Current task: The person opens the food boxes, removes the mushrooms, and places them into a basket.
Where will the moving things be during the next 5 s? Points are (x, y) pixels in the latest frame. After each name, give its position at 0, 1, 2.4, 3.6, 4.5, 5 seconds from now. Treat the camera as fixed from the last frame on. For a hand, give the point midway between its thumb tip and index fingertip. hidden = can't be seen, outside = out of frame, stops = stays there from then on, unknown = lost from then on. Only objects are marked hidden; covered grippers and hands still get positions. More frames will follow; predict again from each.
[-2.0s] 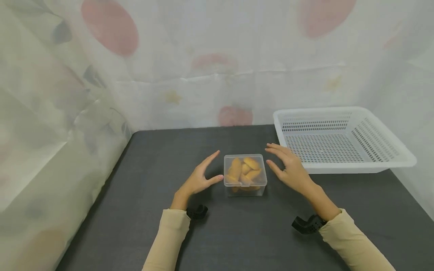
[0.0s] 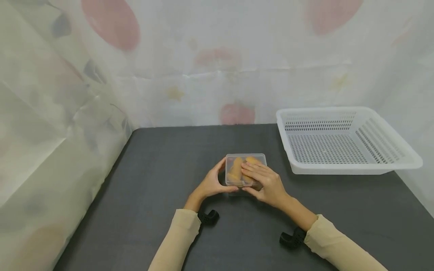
left hand: (229, 171) (227, 170) (223, 162) stops
right hand: (237, 180) (238, 175) (249, 142) (246, 129) (251, 129) (252, 151)

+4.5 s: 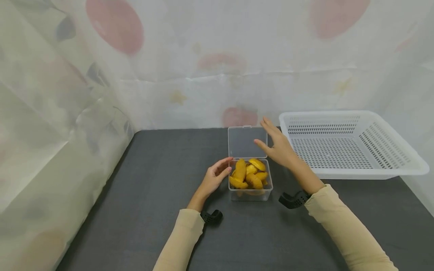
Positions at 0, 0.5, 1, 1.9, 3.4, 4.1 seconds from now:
yellow-brown mushroom: (254, 181) (254, 181) (254, 181) (254, 179) (274, 162) (301, 148)
right hand: (253, 132) (254, 154) (248, 178) (249, 182) (272, 164) (301, 149)

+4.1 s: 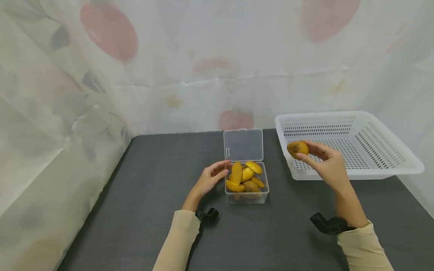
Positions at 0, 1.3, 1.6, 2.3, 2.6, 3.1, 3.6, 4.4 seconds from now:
yellow-brown mushroom: (298, 149) (305, 165) stops
yellow-brown mushroom: (236, 177) (236, 177) (236, 177) (236, 177) (235, 176) (234, 176) (235, 175) (249, 163)
right hand: (298, 150) (283, 156) (267, 165) (237, 185) (233, 186) (230, 188) (235, 185) (251, 171)

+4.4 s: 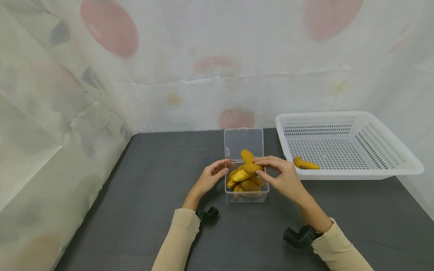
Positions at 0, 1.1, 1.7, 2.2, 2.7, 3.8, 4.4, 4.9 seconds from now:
yellow-brown mushroom: (250, 162) (296, 143) (301, 159) stops
right hand: (251, 170) (297, 147) (300, 146) (291, 148) (280, 153) (253, 169) stops

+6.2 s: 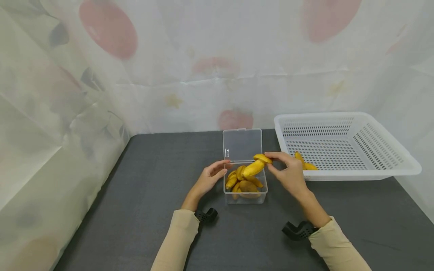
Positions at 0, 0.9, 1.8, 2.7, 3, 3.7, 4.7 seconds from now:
bright yellow mushroom: (257, 166) (296, 147) (310, 153) (328, 163) (336, 167) stops
right hand: (262, 160) (304, 144) (317, 150) (305, 149) (288, 156) (257, 170) (240, 176)

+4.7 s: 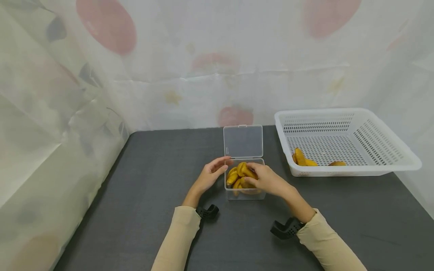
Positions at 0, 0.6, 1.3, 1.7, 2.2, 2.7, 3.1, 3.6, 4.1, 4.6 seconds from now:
yellow-brown mushroom: (248, 172) (246, 173) (246, 171) (248, 170) (252, 163) (271, 152) (285, 146) (300, 142) (313, 141) (306, 150)
right hand: (241, 173) (240, 175) (240, 172) (240, 168) (247, 162) (267, 151) (281, 144) (296, 140) (311, 139) (305, 139)

